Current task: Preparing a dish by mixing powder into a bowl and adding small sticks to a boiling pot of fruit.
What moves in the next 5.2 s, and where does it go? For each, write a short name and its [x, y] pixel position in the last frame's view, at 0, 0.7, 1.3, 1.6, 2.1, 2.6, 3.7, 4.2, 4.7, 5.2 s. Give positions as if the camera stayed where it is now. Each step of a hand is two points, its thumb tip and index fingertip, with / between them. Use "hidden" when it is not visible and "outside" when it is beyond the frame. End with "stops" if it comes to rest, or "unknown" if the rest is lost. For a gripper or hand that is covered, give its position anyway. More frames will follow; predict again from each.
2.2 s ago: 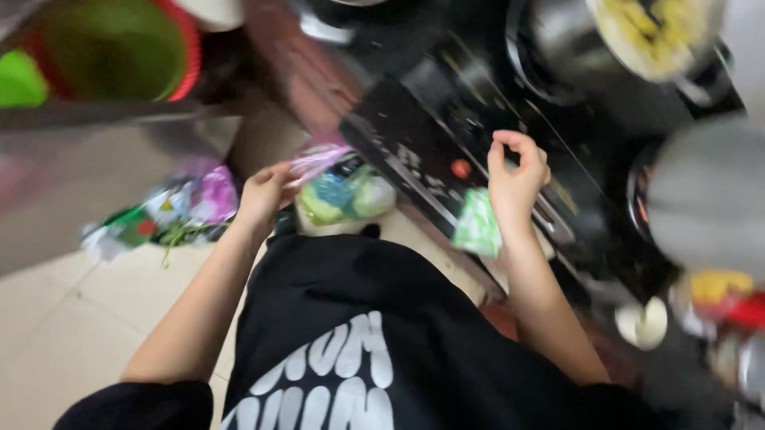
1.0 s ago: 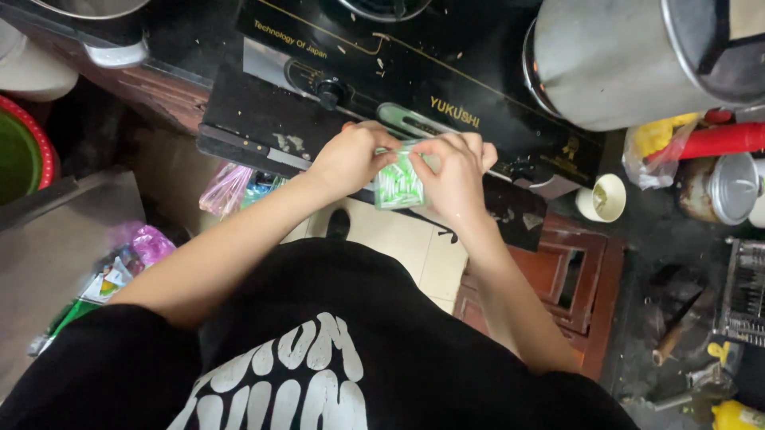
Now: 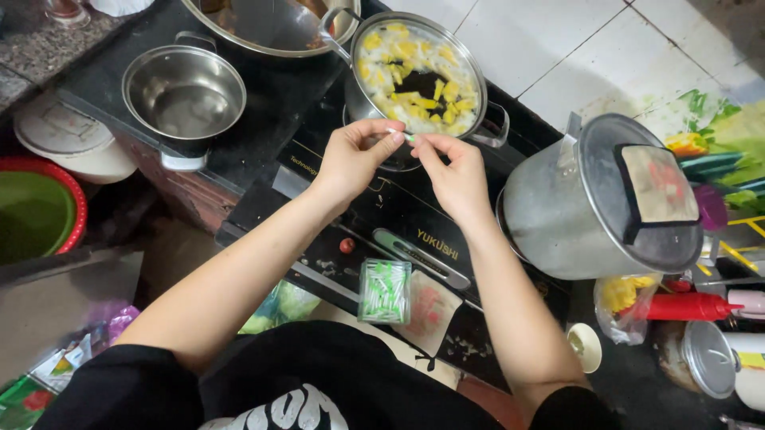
small white stick with green tip: [405, 136] [428, 95] [441, 76] [447, 77] [450, 72] [446, 74] hidden hidden hidden [435, 99]
left hand: [400, 136]/[403, 127] [422, 99]/[418, 100] [431, 71]/[429, 87] [440, 66]/[437, 99] [440, 76]/[439, 71] [437, 64]/[431, 85] [418, 78]/[416, 80] [420, 101]/[416, 99] [418, 101]/[420, 96] [438, 90]/[437, 88]
right hand: [420, 142]/[414, 139] [439, 97]/[443, 94] [453, 81]/[452, 74] [462, 80]/[462, 72] [463, 79]/[463, 74] [459, 79]/[461, 75] [466, 104]/[471, 102] [337, 252]/[339, 249] [342, 232]/[352, 233] [426, 112]/[444, 114]

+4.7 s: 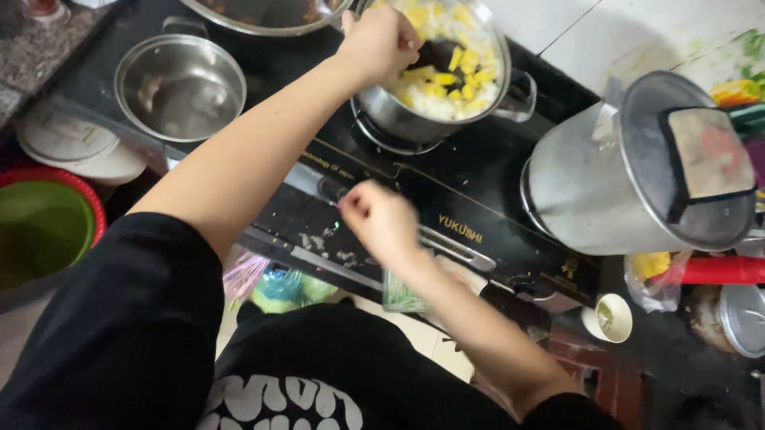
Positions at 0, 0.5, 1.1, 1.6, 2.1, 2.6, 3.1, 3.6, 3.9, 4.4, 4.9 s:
small white stick with green tip: hidden [430, 51] [429, 49] [403, 50] [111, 304] hidden hidden hidden hidden hidden hidden
left hand: [411, 56]/[413, 50] [433, 40]/[431, 39] [425, 34]/[429, 40] [391, 55]/[391, 44] [109, 313]/[108, 309] outside [146, 281]/[150, 272] [385, 254]/[389, 250] [390, 253]/[394, 250] [392, 247]/[398, 246] [419, 234]/[420, 222]
right hand: [342, 204]/[352, 204] [421, 66]/[440, 67] [417, 65]/[436, 59] [405, 112]/[414, 110] [198, 210]/[197, 205] [99, 262]/[96, 259] [288, 199]/[288, 194] [417, 259]/[418, 254] [405, 253]/[407, 244] [413, 256]/[415, 248] [431, 223]/[427, 218]

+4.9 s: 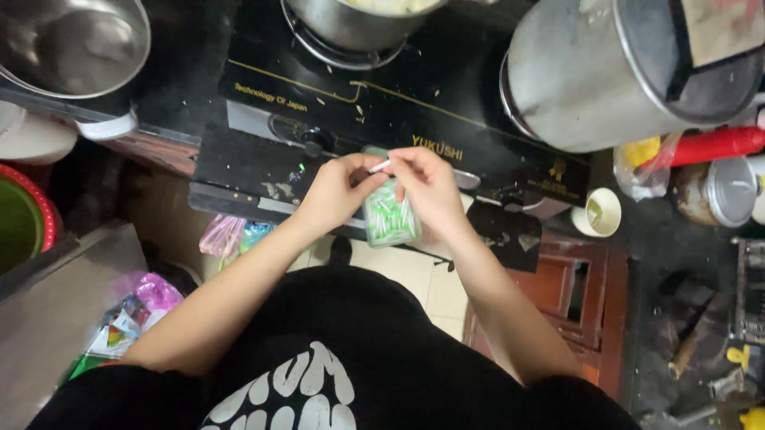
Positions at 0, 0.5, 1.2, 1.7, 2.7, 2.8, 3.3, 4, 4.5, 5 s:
small white stick with green tip: [380, 166] [332, 99] [296, 94] [298, 93] [247, 94] [230, 96] [148, 110] [246, 56] hidden hidden
left hand: [382, 177]/[382, 163] [334, 109]/[328, 100] [285, 106]/[273, 86] [288, 106]/[284, 99] [238, 107]/[264, 105] [225, 113]/[250, 107] [151, 128]/[168, 117] [243, 70]/[254, 61] outside outside
right hand: [395, 162]/[390, 157] [359, 98]/[350, 84] [323, 90]/[315, 78] [325, 88]/[315, 77] [320, 88]/[304, 77] [305, 94]/[289, 84] [253, 186]/[258, 182] [326, 86]/[339, 99] outside outside

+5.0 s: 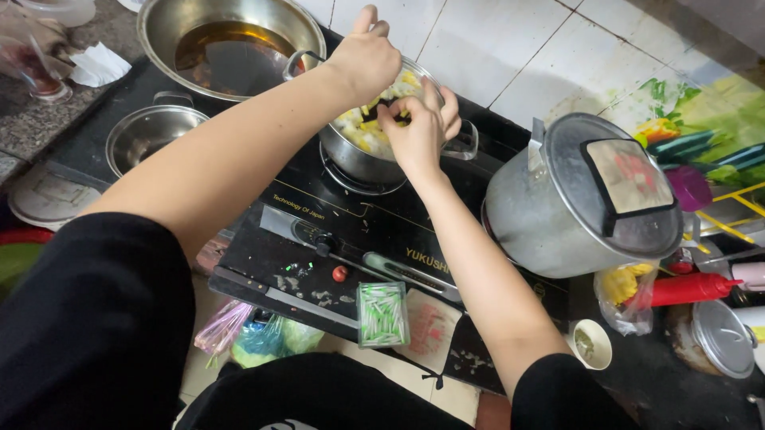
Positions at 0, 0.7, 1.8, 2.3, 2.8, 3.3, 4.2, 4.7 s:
small white stick with green tip: hidden [387, 107] [254, 199] hidden hidden hidden hidden hidden
small white stick with green tip: hidden hidden hidden hidden hidden hidden [337, 298] [297, 279]
left hand: [376, 76]/[372, 73] [381, 91]/[378, 81] [238, 211]/[247, 201] outside outside [251, 308]/[260, 301] [328, 297]/[332, 293] [288, 280]/[287, 275]
right hand: [377, 116]/[392, 115] [376, 115]/[391, 117] [261, 253]/[274, 256] [156, 309]/[165, 306] [158, 319]/[168, 316] [380, 297]/[383, 293] [342, 306]/[347, 302] [312, 283]/[309, 276]

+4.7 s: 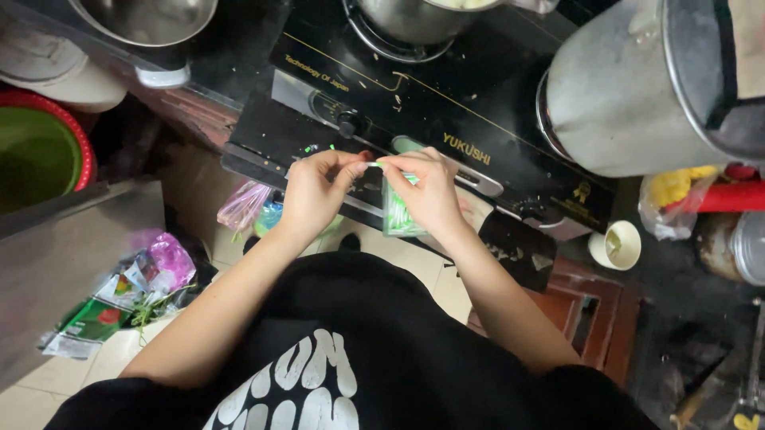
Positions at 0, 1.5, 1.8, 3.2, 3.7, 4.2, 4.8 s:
small white stick with green tip: [371, 165] outside outside hidden outside stops
left hand: [363, 165]/[360, 160] outside outside unknown
right hand: [385, 170]/[381, 162] outside outside [339, 157]/[344, 160] [458, 28]/[477, 29] outside outside

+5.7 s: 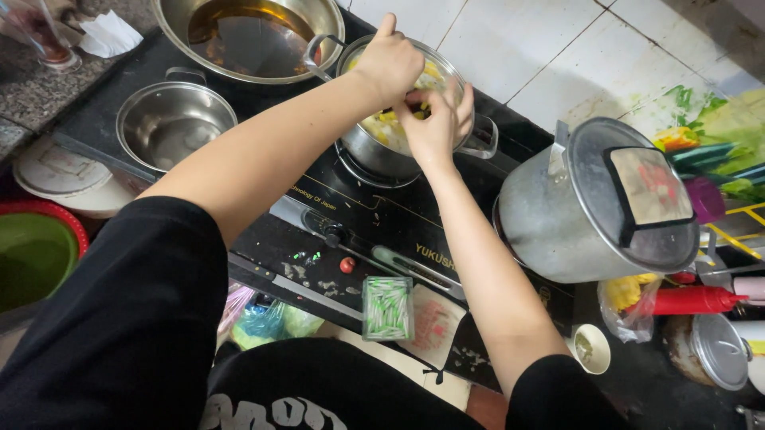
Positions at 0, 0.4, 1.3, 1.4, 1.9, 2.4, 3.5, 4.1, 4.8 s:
small white stick with green tip: [406, 92] [404, 90] [169, 286] [134, 360] hidden hidden hidden hidden hidden
left hand: [400, 85]/[397, 77] [393, 75]/[392, 72] [163, 295]/[165, 293] [131, 367]/[131, 368] outside outside [240, 283]/[242, 276] [298, 279]/[301, 273] [311, 245]/[317, 238]
right hand: [394, 106]/[407, 108] [404, 107]/[417, 113] [314, 213]/[320, 210] [294, 227]/[289, 218] [154, 266]/[140, 250] [237, 234]/[240, 236] [396, 282]/[398, 281] [359, 264]/[362, 261] [331, 247]/[328, 242]

